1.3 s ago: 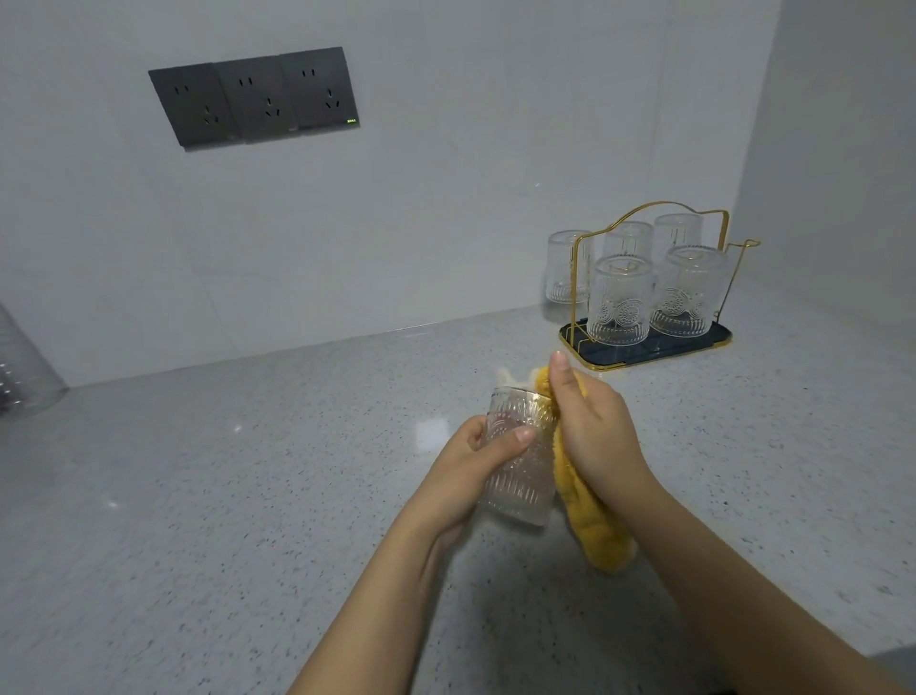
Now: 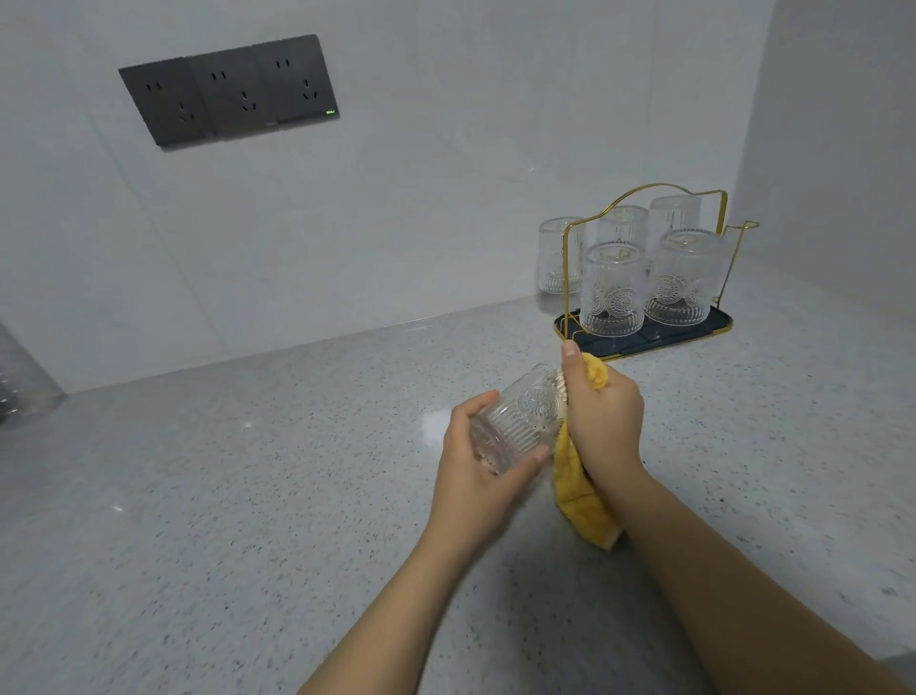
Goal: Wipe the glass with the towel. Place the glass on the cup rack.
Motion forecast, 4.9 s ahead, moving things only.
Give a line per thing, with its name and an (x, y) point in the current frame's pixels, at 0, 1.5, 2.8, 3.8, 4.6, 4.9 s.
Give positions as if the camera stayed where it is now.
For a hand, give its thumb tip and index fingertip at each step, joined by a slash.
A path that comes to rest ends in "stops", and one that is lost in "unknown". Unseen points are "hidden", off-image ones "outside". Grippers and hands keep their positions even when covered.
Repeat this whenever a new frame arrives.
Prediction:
clear patterned drinking glass: (518, 418) (526, 421) (744, 214) (742, 240) (743, 262) (738, 259)
yellow and grey towel: (575, 470) (581, 464) (792, 393) (783, 379) (775, 386) (780, 391)
left hand: (550, 450)/(501, 396) (569, 462)/(507, 398) (754, 191)/(693, 162) (786, 212)/(737, 185) (785, 232)/(728, 213) (777, 229)/(761, 239)
right hand: (567, 343)/(584, 401) (572, 340)/(589, 396) (814, 267)/(808, 330) (799, 280)/(801, 323) (806, 284)/(778, 312) (819, 282)/(769, 304)

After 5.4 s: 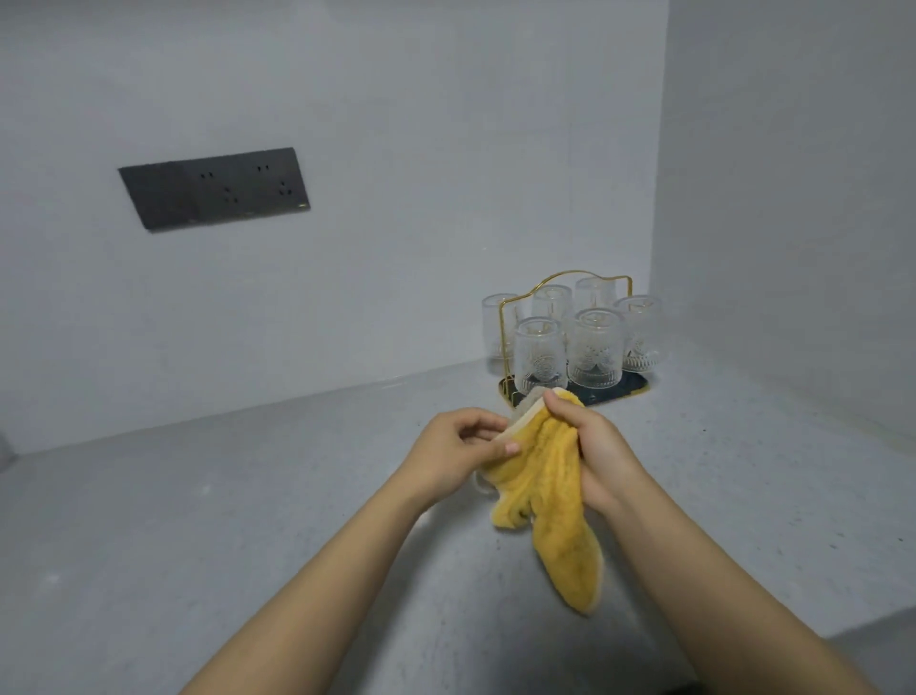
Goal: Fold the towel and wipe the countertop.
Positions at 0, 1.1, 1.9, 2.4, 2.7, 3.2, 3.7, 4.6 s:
yellow and grey towel: (548, 487) (365, 552) (413, 538) (416, 579) (417, 589) (410, 535) (416, 454) (364, 628)
left hand: (514, 452)/(512, 432) (299, 409)/(281, 434) (344, 437)/(326, 445) (365, 544)/(350, 556) (376, 612)/(354, 646) (404, 551)/(389, 504) (407, 458)/(399, 433) (342, 656)/(340, 587)
right hand: (538, 394)/(508, 417) (410, 411)/(433, 435) (417, 404)/(429, 413) (466, 509)/(470, 518) (480, 577)/(482, 587) (419, 541)/(413, 494) (417, 455)/(422, 428) (362, 655)/(372, 576)

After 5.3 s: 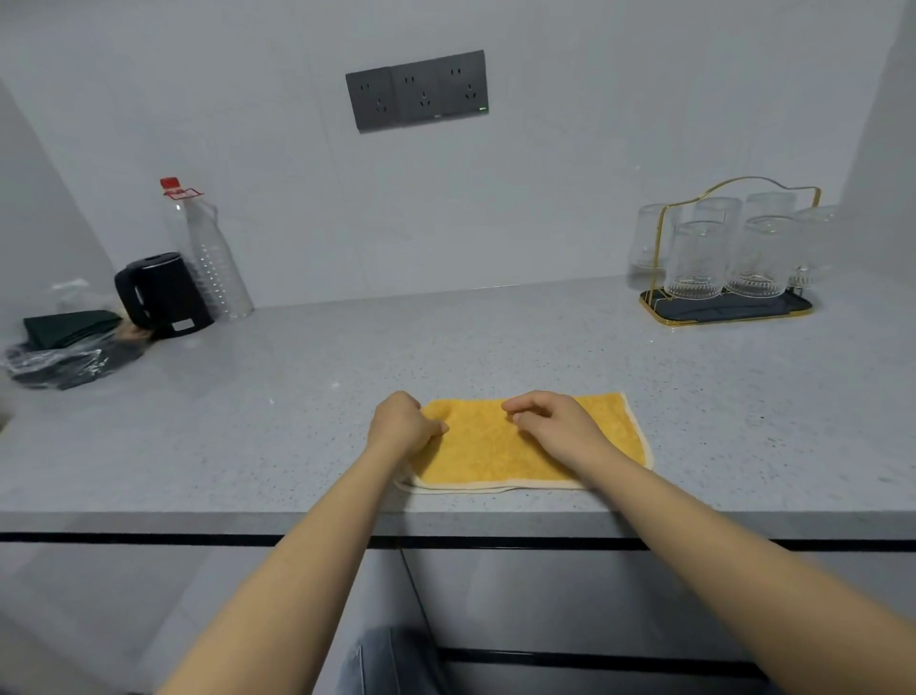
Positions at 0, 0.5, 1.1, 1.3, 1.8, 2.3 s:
yellow and grey towel: (512, 444) (552, 447) (582, 442) (582, 440) (590, 425) (671, 377)
left hand: (446, 421)/(424, 418) (546, 384)/(523, 378) (547, 382)/(560, 375) (544, 396)/(547, 393) (574, 408)/(560, 379) (659, 362)/(646, 337)
right hand: (516, 412)/(500, 403) (573, 358)/(547, 375) (604, 412)/(594, 415) (615, 404)/(613, 403) (598, 408)/(610, 376) (682, 362)/(696, 338)

